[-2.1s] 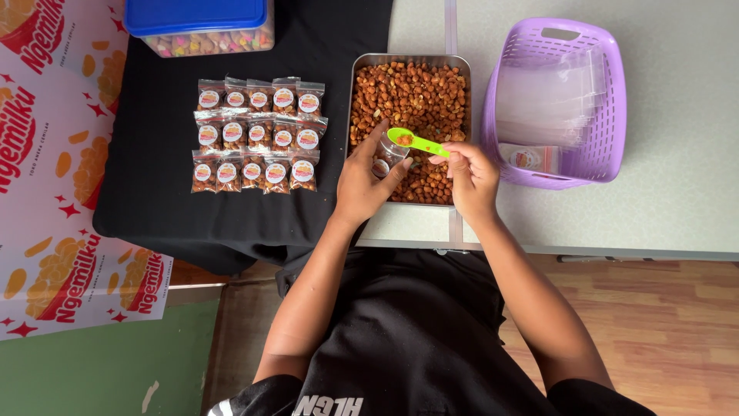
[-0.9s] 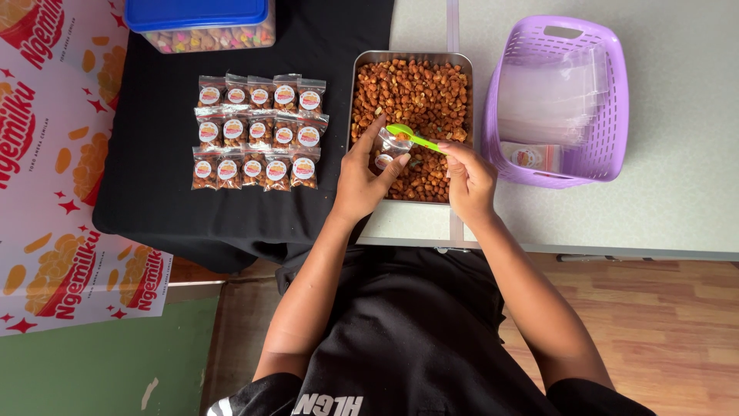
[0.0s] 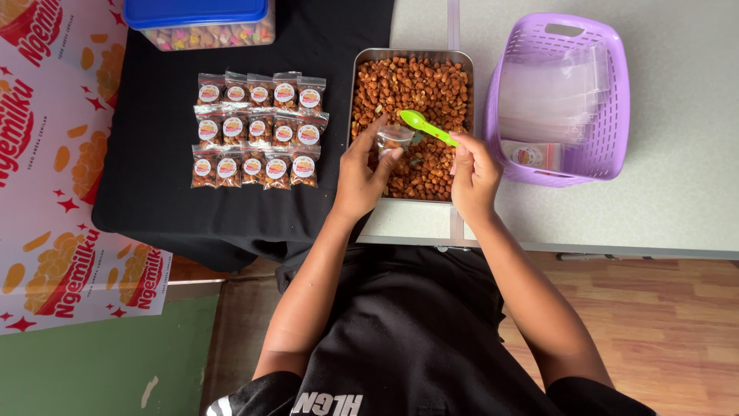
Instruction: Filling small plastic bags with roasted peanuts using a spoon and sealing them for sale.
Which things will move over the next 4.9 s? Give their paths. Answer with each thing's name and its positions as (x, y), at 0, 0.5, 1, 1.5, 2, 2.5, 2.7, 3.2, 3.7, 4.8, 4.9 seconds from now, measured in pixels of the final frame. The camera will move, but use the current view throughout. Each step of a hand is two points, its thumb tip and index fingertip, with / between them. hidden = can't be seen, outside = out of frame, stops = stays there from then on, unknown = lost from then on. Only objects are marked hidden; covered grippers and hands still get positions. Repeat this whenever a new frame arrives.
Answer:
green plastic measuring spoon: (428, 127) (421, 140) (422, 138) (424, 137) (415, 145) (415, 150) (417, 149) (422, 145) (434, 129) (422, 139) (425, 137)
small labeled zip bag with peanuts: (391, 143) (390, 146) (380, 144) (375, 141) (367, 146) (366, 145) (365, 146) (370, 147) (389, 152) stops
left hand: (397, 151)/(385, 115) (406, 158)/(379, 113) (390, 144)/(389, 129) (383, 142)/(386, 131) (399, 153)/(370, 121) (394, 149)/(367, 122) (393, 149)/(367, 122) (395, 150)/(372, 123) (407, 157)/(389, 125) (411, 157)/(394, 126) (408, 155)/(395, 128)
right hand: (462, 145)/(452, 134) (451, 141)/(442, 134) (448, 140)/(440, 134) (446, 141)/(439, 134) (436, 143)/(430, 141) (437, 141)/(425, 136) (440, 139)/(427, 134) (452, 137)/(441, 129) (465, 137)/(459, 123) (460, 149)/(450, 143) (463, 148)/(456, 139)

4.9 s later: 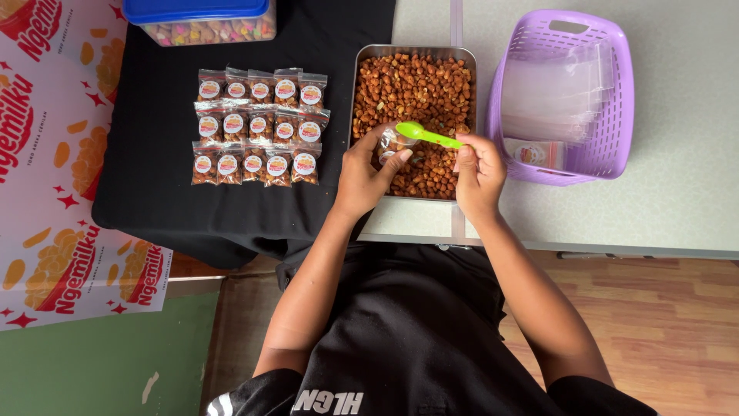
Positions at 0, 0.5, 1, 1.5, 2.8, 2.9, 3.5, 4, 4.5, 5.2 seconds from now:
green plastic measuring spoon: (427, 135) (421, 145) (415, 151) (414, 150) (416, 154) stops
small labeled zip bag with peanuts: (393, 146) (385, 141) (379, 137) (383, 140) (395, 148) (396, 150) (402, 155) (407, 164) (411, 169) (411, 169)
left hand: (410, 153)/(397, 125) (394, 141)/(393, 127) (378, 136)/(388, 118) (386, 142)/(385, 130) (390, 144)/(404, 127) (389, 143)/(403, 126) (403, 151)/(417, 142) (407, 158)/(421, 139) (416, 167)/(417, 156) (415, 165)/(418, 158)
right hand: (466, 146)/(459, 137) (450, 144)/(441, 139) (436, 146)/(436, 143) (434, 144)/(439, 141) (426, 159)/(413, 145) (425, 161)/(413, 147) (420, 162)/(416, 144) (425, 158)/(422, 157) (426, 159)/(425, 163) (424, 160)/(422, 164)

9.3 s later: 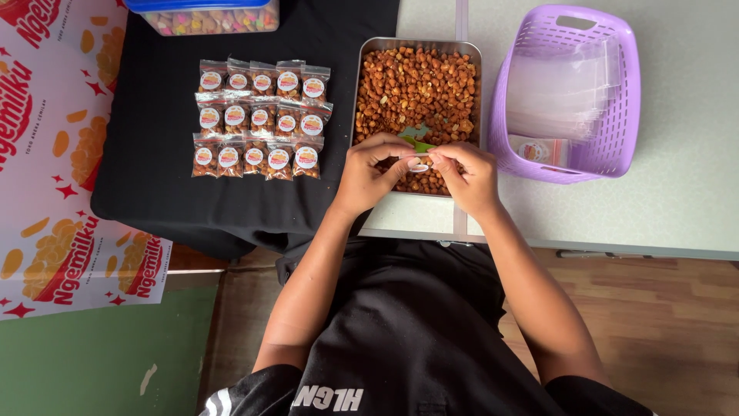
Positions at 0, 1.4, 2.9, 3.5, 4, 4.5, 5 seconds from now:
green plastic measuring spoon: (421, 146) (429, 148) (418, 143) (411, 129) stops
small labeled zip bag with peanuts: (417, 164) (409, 152) (340, 98) (194, 32) (202, 38) (212, 42) (213, 43)
left hand: (416, 157)/(418, 150) (413, 158)/(403, 139) (352, 123)/(319, 76) (199, 42)/(162, 20) (207, 44)/(188, 28) (215, 46)/(197, 28) (189, 25)/(182, 16)
right hand: (433, 151)/(429, 152) (422, 164)/(426, 160) (423, 163)/(429, 163) (423, 153)/(427, 151) (426, 162)/(428, 157) (420, 164)/(423, 158) (419, 162)/(422, 158)

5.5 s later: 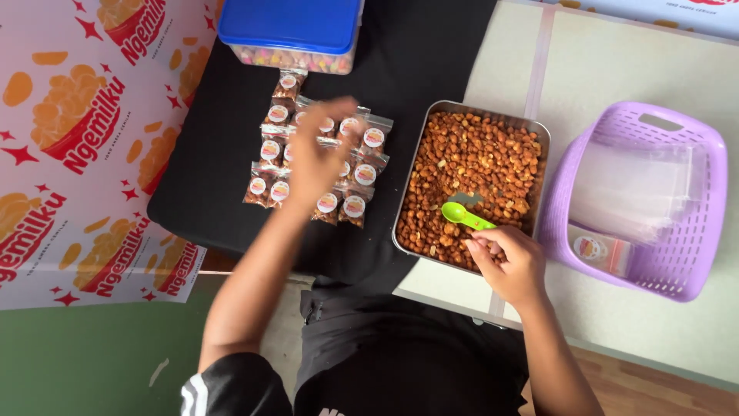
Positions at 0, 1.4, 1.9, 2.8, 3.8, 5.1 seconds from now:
green plastic measuring spoon: (468, 218) (499, 309) stops
small empty labeled zip bag: hidden (595, 253) (597, 251) (595, 252) (603, 253) (465, 225)
left hand: (357, 124)/(354, 107) (450, 213)/(443, 188) (449, 213)/(443, 187) (446, 212)/(440, 186) (446, 213)/(442, 189) (454, 216)/(451, 224)
right hand: (470, 241)/(475, 236) (614, 243)/(649, 280) (634, 248)/(644, 271) (633, 256)/(618, 249) (618, 244)/(614, 251) (476, 216)/(475, 217)

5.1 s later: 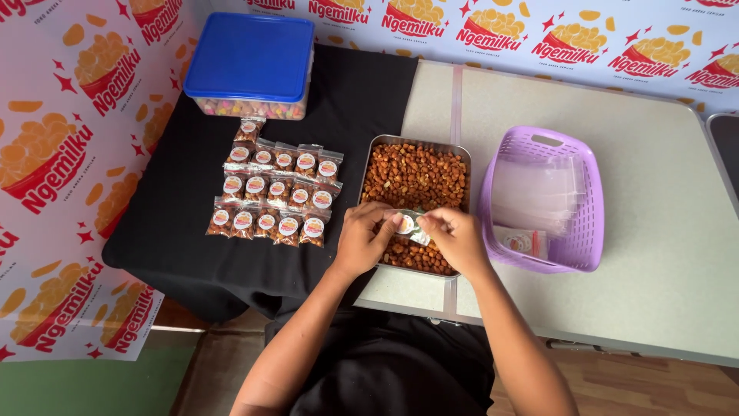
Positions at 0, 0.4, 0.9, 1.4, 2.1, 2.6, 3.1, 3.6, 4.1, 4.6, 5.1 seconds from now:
left hand: (400, 215)/(398, 224) (399, 212)/(394, 213) (418, 232)/(401, 229) (415, 236)/(403, 238) (409, 234)/(405, 238) (406, 240)/(400, 244) (409, 234)/(401, 241) (410, 236)/(402, 242) (410, 237)/(402, 243) (423, 264)/(416, 212) (416, 255)/(417, 218)
right hand: (419, 218)/(420, 220) (424, 226)/(419, 228) (419, 230)/(416, 236) (405, 236)/(418, 244) (415, 238)/(416, 243) (418, 238)/(420, 242) (417, 242)/(418, 237) (422, 243)/(409, 241) (424, 241)/(407, 237) (426, 238)/(408, 229) (421, 240)/(410, 229)

